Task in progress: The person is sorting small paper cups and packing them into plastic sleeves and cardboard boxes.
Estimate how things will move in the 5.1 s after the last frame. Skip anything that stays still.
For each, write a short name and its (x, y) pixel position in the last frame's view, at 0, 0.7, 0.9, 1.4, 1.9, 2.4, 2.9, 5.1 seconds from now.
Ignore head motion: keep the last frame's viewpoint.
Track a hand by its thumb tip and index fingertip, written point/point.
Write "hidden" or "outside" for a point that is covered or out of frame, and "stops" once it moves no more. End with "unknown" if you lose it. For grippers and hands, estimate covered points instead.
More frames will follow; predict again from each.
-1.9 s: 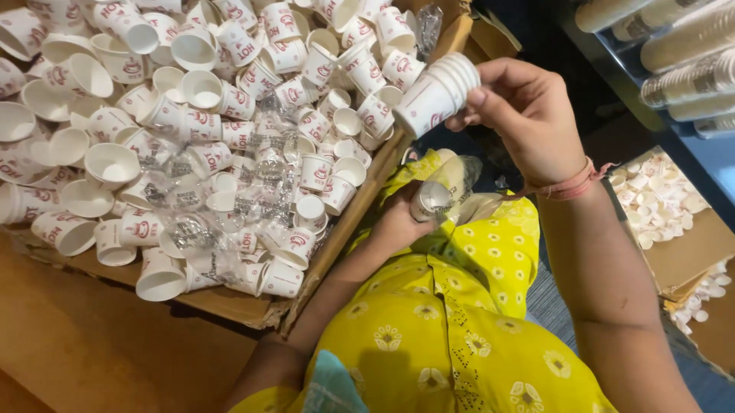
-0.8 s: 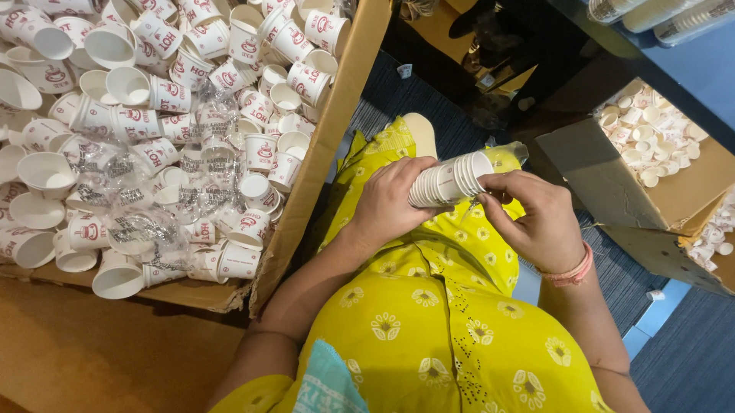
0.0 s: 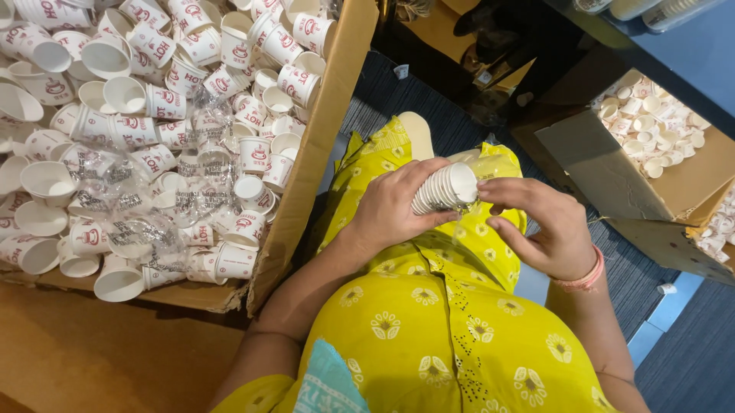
stack of paper cups in a plastic sleeve: (436, 192) (452, 208) (458, 206) (442, 205) (438, 217) (446, 194) (443, 148) hidden
left hand: (457, 220)/(446, 162) (461, 213)/(473, 171) (465, 214)/(470, 168) (471, 208)/(472, 167) (465, 183)/(470, 156) (461, 139)/(483, 151) (457, 177)/(449, 144) (153, 88)/(129, 84)
right hand: (490, 216)/(485, 196) (498, 194)/(497, 192) (509, 185)/(510, 183) (482, 207)/(497, 160) (466, 220)/(470, 180) (501, 168)/(480, 167) (465, 189)/(486, 143) (651, 101)/(703, 70)

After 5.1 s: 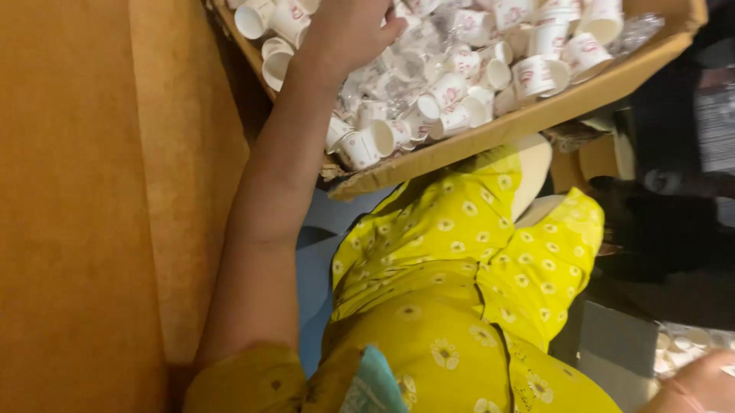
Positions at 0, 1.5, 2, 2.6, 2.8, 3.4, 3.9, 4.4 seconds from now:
large cardboard box of paper cups: (442, 63) outside outside outside outside stops
bunch of clear plastic sleeves: (390, 78) (375, 55) (367, 36) (274, 43) stops
left hand: (408, 24)/(396, 9) (375, 72)/(364, 56) (396, 28)/(378, 13) (425, 21)/outside outside (339, 21)/outside (335, 17)/outside outside
right hand: (689, 340)/outside (438, 141)/(431, 113) (417, 146)/(434, 128) (352, 158)/(370, 139) (412, 58)/(414, 34) outside outside (368, 17)/(359, 14)

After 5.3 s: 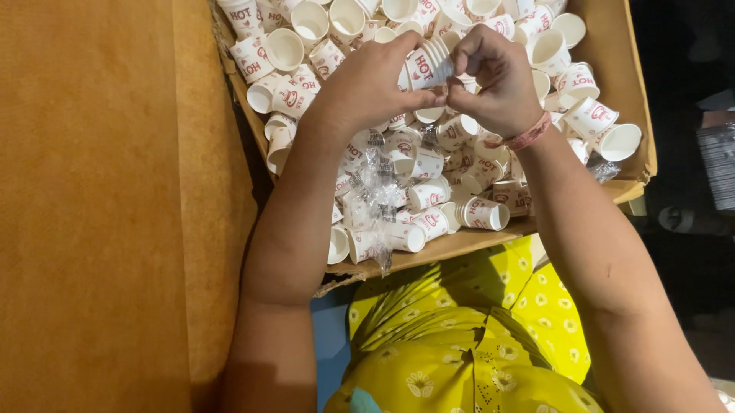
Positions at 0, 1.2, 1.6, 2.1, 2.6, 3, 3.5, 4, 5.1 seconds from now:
stack of nested paper cups: (404, 73) (400, 49) (412, 61) (414, 60) (410, 54) (409, 47) (409, 68) (417, 62) (404, 68)
few nested paper cups: (430, 64) (447, 36) (437, 51) (437, 53) (490, 16) hidden hidden hidden hidden
white paper cup with red print: hidden hidden hidden hidden (458, 54) (458, 54) (464, 34) (434, 57) hidden
left hand: (442, 105)/(417, 53) (449, 79)/(413, 12) (435, 78)/(418, 34) (452, 88)/(432, 29) (443, 80)/(423, 27) (450, 65)/(433, 22) (442, 91)/(422, 32) (453, 83)/(431, 41) (430, 84)/(407, 36)
right hand: (447, 88)/(461, 68) (472, 60)/(482, 49) (458, 73)/(470, 46) (463, 76)/(475, 46) (518, 30)/(541, 22) (486, 51)/(492, 27) (483, 44)/(479, 45) (453, 90)/(448, 83) (426, 124)/(426, 118)

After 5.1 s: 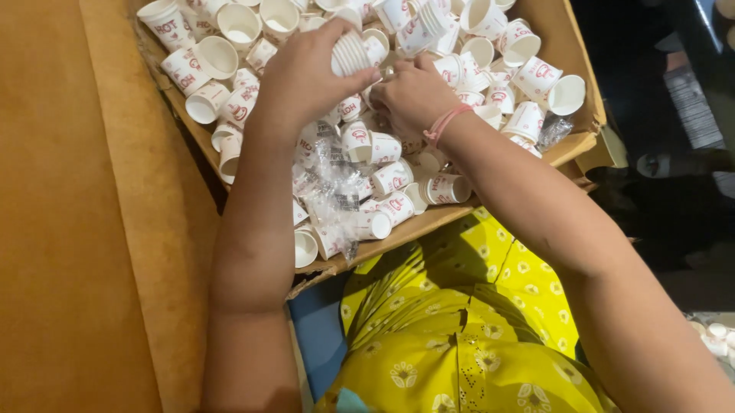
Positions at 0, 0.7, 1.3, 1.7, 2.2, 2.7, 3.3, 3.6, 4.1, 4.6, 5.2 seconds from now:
stack of nested paper cups: (349, 55) (351, 54) (356, 55) (355, 52) (356, 50) (352, 46) (376, 71) (410, 77) (409, 82) (424, 81) (411, 65)
white paper cup with HOT print: hidden (387, 49) (385, 34) (379, 40) (383, 40) hidden hidden hidden hidden hidden hidden
white paper cup with red print: hidden hidden hidden hidden hidden (518, 55) (537, 48) (464, 49) hidden hidden hidden
white paper cup with red print: hidden hidden hidden hidden hidden (563, 103) (563, 103) (563, 103) (528, 112) (460, 70) hidden
left hand: (378, 68)/(347, 21) (378, 79)/(355, 33) (378, 81)/(364, 18) (387, 71)/(364, 18) (391, 77)/(364, 18) (391, 69)/(373, 27) (414, 92)/(396, 50) (433, 111)/(448, 37) (432, 108)/(425, 61) (450, 117)/(455, 50) (444, 88)/(428, 39)
right hand: (386, 110)/(387, 103) (407, 59)/(407, 51) (400, 53)/(400, 39) (402, 58)/(389, 52) (392, 64)/(399, 50) (404, 60)/(382, 38) (526, 80)/(539, 29) (454, 97)/(431, 67) (532, 109)/(545, 62) (473, 105)/(475, 62) (514, 47)/(508, 18)

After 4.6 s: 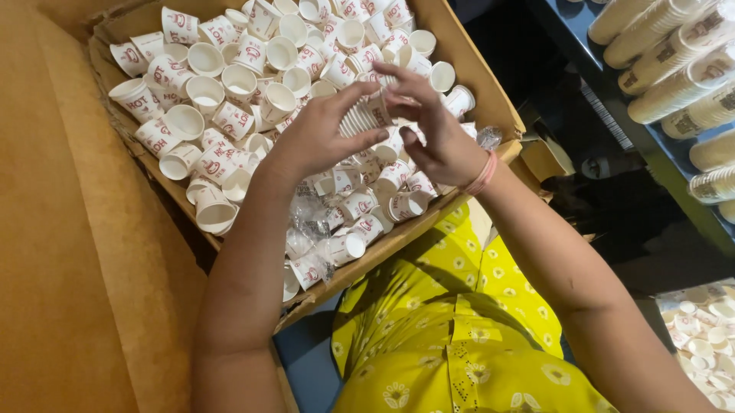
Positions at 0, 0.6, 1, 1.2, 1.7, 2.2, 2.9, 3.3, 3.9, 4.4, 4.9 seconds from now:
stack of nested paper cups: (361, 117) (347, 105) (348, 118) (351, 119) (355, 116) (356, 116) (337, 98) (335, 112) (328, 105) (336, 108) (334, 100)
white paper cup with red print: hidden (425, 61) (434, 56) (420, 54) (379, 90) (421, 76) hidden hidden hidden hidden hidden
white paper cup with red print: hidden hidden hidden hidden hidden hidden hidden (409, 71) (409, 49) (362, 48) (346, 83)
left hand: (389, 144)/(383, 87) (379, 120)/(358, 81) (374, 137)/(359, 96) (375, 139)/(360, 100) (383, 139)/(377, 73) (378, 145)/(367, 88) (361, 120)/(349, 75) (353, 125)/(339, 79) (345, 124)/(329, 74) (351, 127)/(323, 59) (351, 123)/(329, 50)
right hand: (406, 131)/(394, 96) (439, 75)/(427, 53) (442, 74)/(440, 30) (433, 61)/(447, 26) (402, 112)/(399, 89) (413, 107)/(414, 103) (435, 66)/(431, 28) (412, 78)/(408, 56) (405, 50)/(405, 36) (359, 71)/(363, 32) (365, 89)/(355, 91)

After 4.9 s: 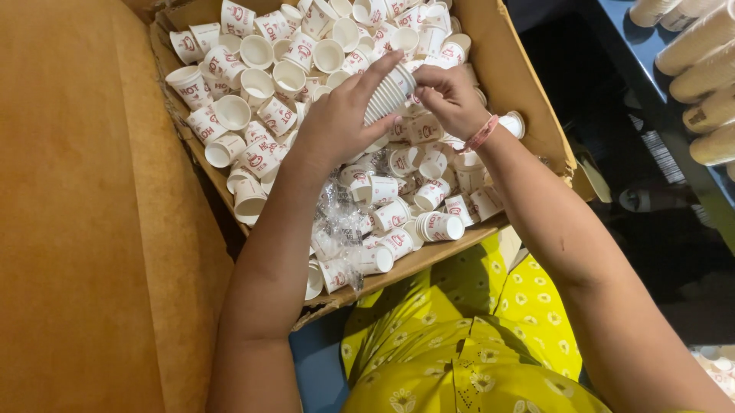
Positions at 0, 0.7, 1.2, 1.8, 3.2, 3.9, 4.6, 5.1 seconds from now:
stack of nested paper cups: (387, 95) (378, 91) (352, 64) (371, 86) (380, 94) (363, 80) (347, 59) (373, 86)
white paper cup with red print: (402, 80) (404, 63) hidden hidden hidden hidden hidden hidden
white paper cup with red print: hidden hidden hidden (414, 53) (394, 81) (430, 28) hidden hidden
white paper cup with red print: hidden hidden hidden hidden hidden hidden (383, 92) (394, 50)
left hand: (401, 120)/(392, 45) (394, 113)/(373, 37) (375, 76)/(344, 16) (386, 107)/(372, 35) (392, 117)/(387, 47) (376, 106)/(365, 38) (369, 83)/(328, 8) (380, 123)/(374, 42)
right hand: (418, 88)/(407, 89) (428, 80)/(414, 69) (395, 114)/(380, 93) (418, 73)/(424, 33) (417, 98)/(410, 55) (437, 47)/(433, 42) (391, 127)/(378, 117) (430, 67)/(418, 44)

